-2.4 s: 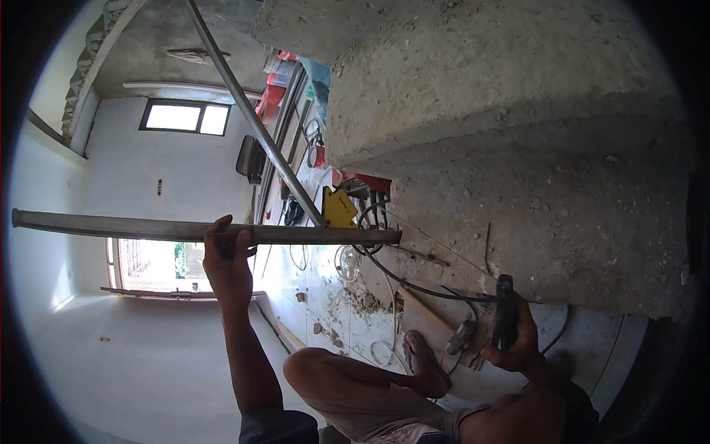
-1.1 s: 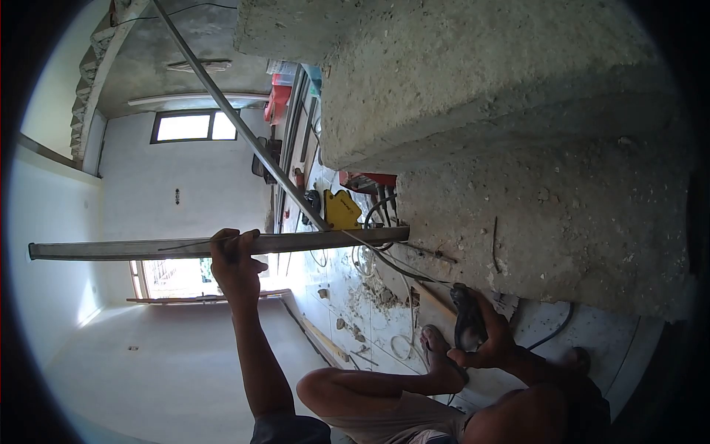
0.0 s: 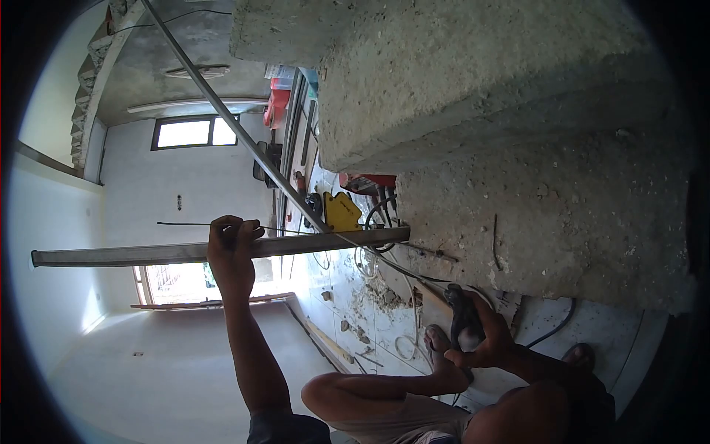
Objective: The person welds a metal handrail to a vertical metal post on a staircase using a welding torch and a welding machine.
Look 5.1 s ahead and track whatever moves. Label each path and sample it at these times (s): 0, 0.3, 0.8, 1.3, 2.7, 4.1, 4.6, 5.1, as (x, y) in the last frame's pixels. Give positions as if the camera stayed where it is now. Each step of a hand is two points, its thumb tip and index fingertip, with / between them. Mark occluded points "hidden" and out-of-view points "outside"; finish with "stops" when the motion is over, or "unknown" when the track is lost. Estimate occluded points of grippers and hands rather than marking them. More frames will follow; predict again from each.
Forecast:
right hand: (450, 357)/(467, 291) (448, 354)/(466, 287) (449, 354)/(463, 289) (450, 354)/(463, 288) (455, 339)/(464, 286) (448, 347)/(458, 288) stops

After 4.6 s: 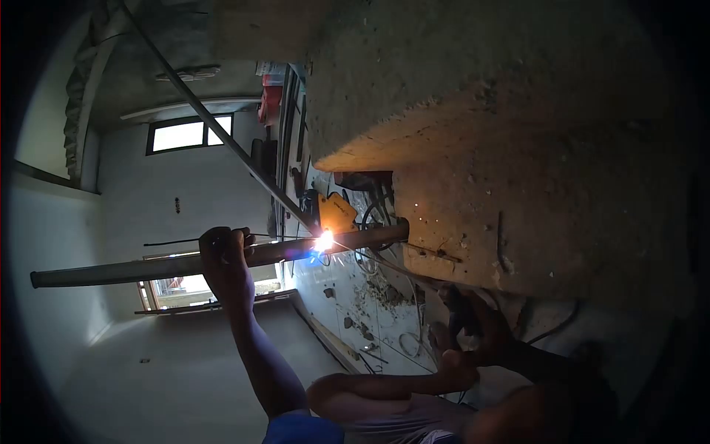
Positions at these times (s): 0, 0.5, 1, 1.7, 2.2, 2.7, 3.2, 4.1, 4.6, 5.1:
thin welding filler rod: (229, 236) (228, 235) (229, 235) (228, 234) (228, 235) (231, 243) (240, 271) stops
left hand: (236, 233)/(229, 230) (238, 230)/(229, 226) (234, 230)/(227, 226) (237, 229)/(228, 226) (235, 231)/(229, 228) (240, 240)/(231, 236) (239, 264)/(231, 263) (247, 267)/(237, 264) stops
right hand: (452, 357)/(460, 293) (450, 356)/(461, 292) (449, 357)/(459, 291) (447, 357)/(460, 290) (448, 358)/(461, 289) (449, 355)/(461, 289) (447, 352)/(456, 291) (450, 349)/(462, 284) (454, 341)/(462, 283) (449, 352)/(462, 285)

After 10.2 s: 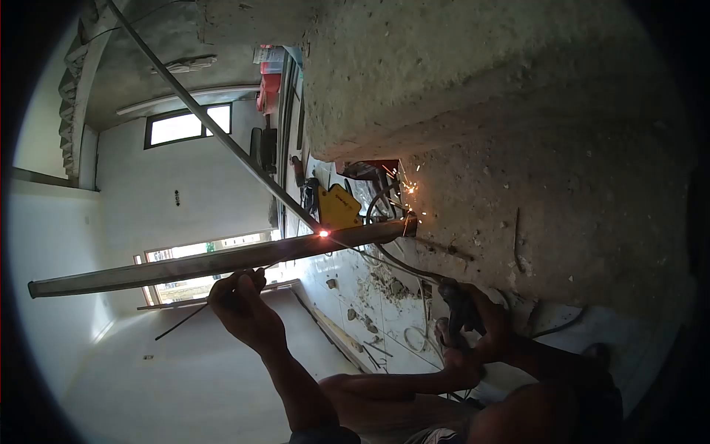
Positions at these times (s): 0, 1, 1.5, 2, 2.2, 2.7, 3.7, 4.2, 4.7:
left hand: (243, 277)/(233, 276) (236, 284)/(226, 282) (235, 287)/(227, 288) (235, 286)/(230, 288) (238, 286)/(232, 286) (244, 281)/(237, 282) (244, 281)/(237, 282) (245, 281)/(237, 282) (235, 289)/(226, 290)

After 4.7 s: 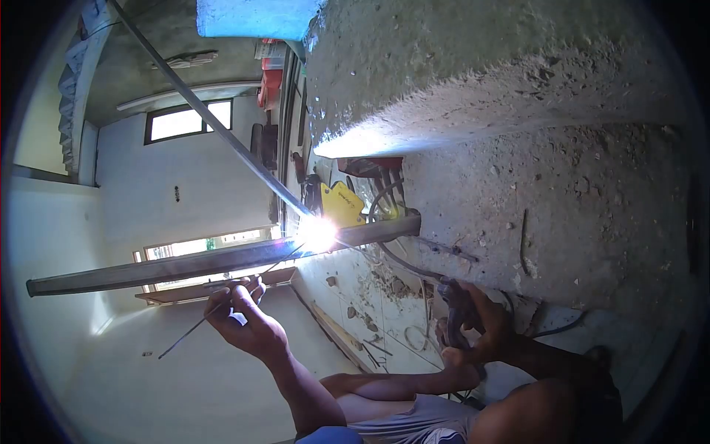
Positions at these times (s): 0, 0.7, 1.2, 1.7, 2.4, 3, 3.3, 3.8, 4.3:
black welding electrode holder: (459, 309) (461, 310) (497, 295) (584, 287) (671, 252) hidden (622, 331) (632, 271) (632, 271)
thin welding filler rod: (236, 294) (242, 299) (295, 313) (477, 233) (371, 349) (377, 346) stops
left hand: (235, 289)/(226, 290) (239, 300)/(228, 299) (272, 309)/(256, 309) (395, 279)/(390, 268) (357, 374)/(357, 377) (412, 356)/(412, 358) (408, 318)/(408, 318) (365, 311)/(368, 309) (296, 366)/(301, 368)
right hand: (449, 357)/(462, 283) (452, 352)/(462, 284) (467, 350)/(495, 275) (515, 380)/(571, 266) (630, 363)/(672, 254) unknown

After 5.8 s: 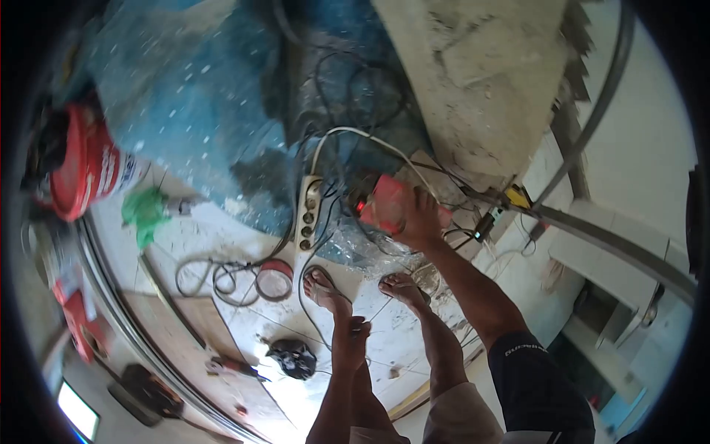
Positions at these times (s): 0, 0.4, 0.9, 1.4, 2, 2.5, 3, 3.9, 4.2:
red welding machine: (397, 206) (385, 250) (392, 239) (398, 242) (392, 239) stops
white power strip: (308, 214) (308, 214) (311, 211) (300, 215) (306, 221) (302, 221) (306, 212) (312, 200) (312, 200)
left hand: (364, 325)/(360, 321) (320, 283)/(310, 269) (327, 253)/(320, 242) (281, 239)/(283, 243) (309, 269)/(308, 260) (309, 262)/(287, 246) (307, 256)/(290, 237) (361, 224)/(355, 217) (361, 240)/(355, 232)
right hand: (394, 230)/(413, 179) (392, 272)/(397, 219) (400, 265)/(407, 214) (403, 265)/(407, 219) (382, 262)/(387, 217) (307, 264)/(309, 261) (286, 275)/(285, 269) (463, 277)/(462, 276) (479, 228)/(480, 221)

